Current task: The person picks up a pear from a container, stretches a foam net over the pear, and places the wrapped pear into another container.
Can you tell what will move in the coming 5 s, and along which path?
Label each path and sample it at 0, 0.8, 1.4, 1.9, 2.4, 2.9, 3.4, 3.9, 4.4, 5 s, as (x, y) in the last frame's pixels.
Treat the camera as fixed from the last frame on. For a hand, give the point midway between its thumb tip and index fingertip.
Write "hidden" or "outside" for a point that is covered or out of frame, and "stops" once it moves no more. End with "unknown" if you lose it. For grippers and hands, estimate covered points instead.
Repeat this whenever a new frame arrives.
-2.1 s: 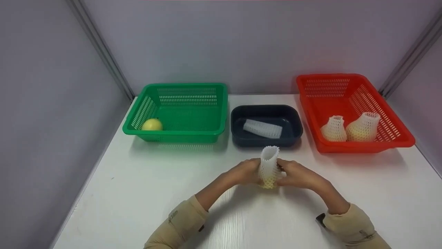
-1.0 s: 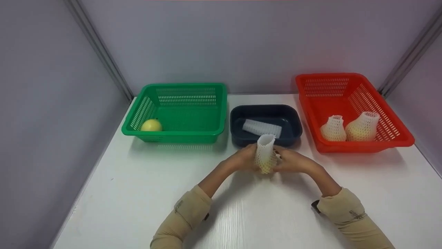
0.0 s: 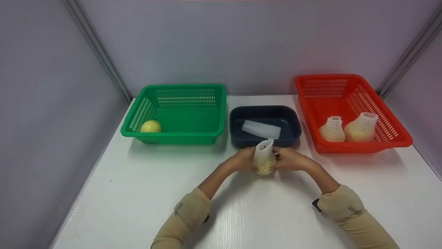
yellow pear in white foam net: (264, 160) (264, 160) (265, 161) (264, 156) (268, 132) (265, 121) (263, 119) (260, 121) (257, 125) (264, 123)
left hand: (259, 161) (260, 160) (259, 161) (259, 155) (258, 132) (255, 121) (248, 121) (244, 119) (252, 123) (254, 118)
right hand: (269, 161) (268, 160) (271, 163) (268, 156) (276, 132) (280, 120) (281, 120) (281, 123) (275, 129) (283, 120)

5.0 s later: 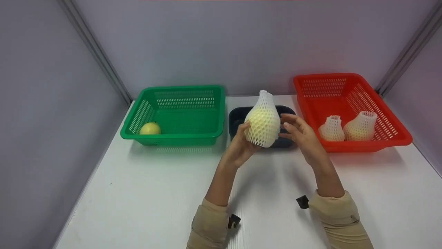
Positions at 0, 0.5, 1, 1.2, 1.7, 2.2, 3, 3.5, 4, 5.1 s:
yellow pear in white foam net: (262, 123) (268, 124) (268, 128) (269, 127) (263, 128) (267, 126) (274, 132) (274, 136) (270, 131) (277, 132)
left hand: (253, 119) (256, 122) (251, 128) (253, 127) (262, 132) (267, 129) (267, 137) stops
right hand: (281, 120) (279, 123) (279, 124) (279, 124) (278, 126) (276, 126) (283, 127) (284, 131) (285, 129) (280, 134)

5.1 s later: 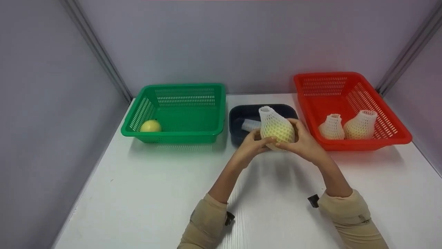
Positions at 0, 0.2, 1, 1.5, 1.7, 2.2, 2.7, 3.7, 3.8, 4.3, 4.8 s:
yellow pear in white foam net: (277, 129) (276, 131) (275, 132) (274, 132) (274, 132) (285, 125) (308, 116) (340, 114) (339, 113) (353, 94) (349, 92)
left hand: (269, 133) (269, 135) (276, 137) (276, 139) (276, 138) (281, 129) (293, 127) (322, 133) stops
right hand: (280, 132) (280, 132) (276, 136) (275, 136) (275, 136) (286, 129) (311, 118) (344, 108) (346, 105) (362, 87) (346, 87)

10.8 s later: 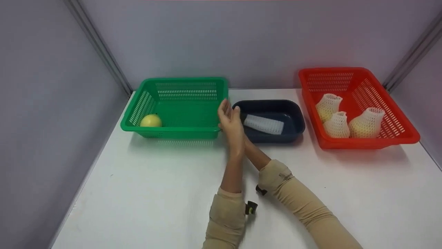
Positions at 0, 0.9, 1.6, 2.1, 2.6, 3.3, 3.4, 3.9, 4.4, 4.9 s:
yellow pear: (151, 122) (151, 122) (152, 121) (154, 121) (157, 120) (159, 121) (159, 121) (160, 111) (168, 103) (189, 94)
left hand: (229, 102) (174, 95) (154, 118) (155, 118) (157, 119) (160, 120) (161, 120) (159, 110) (168, 99) (190, 90)

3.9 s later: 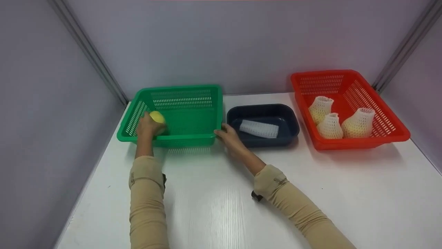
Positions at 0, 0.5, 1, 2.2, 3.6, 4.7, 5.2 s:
yellow pear: (155, 120) (163, 111) (184, 102) (257, 135) (267, 163) (268, 168) (268, 168)
left hand: (155, 119) (163, 107) (185, 98) (253, 130) (265, 162) (268, 170) (267, 167)
right hand: (215, 127) (215, 128) (228, 118) (261, 130) (269, 161) (268, 168) (268, 167)

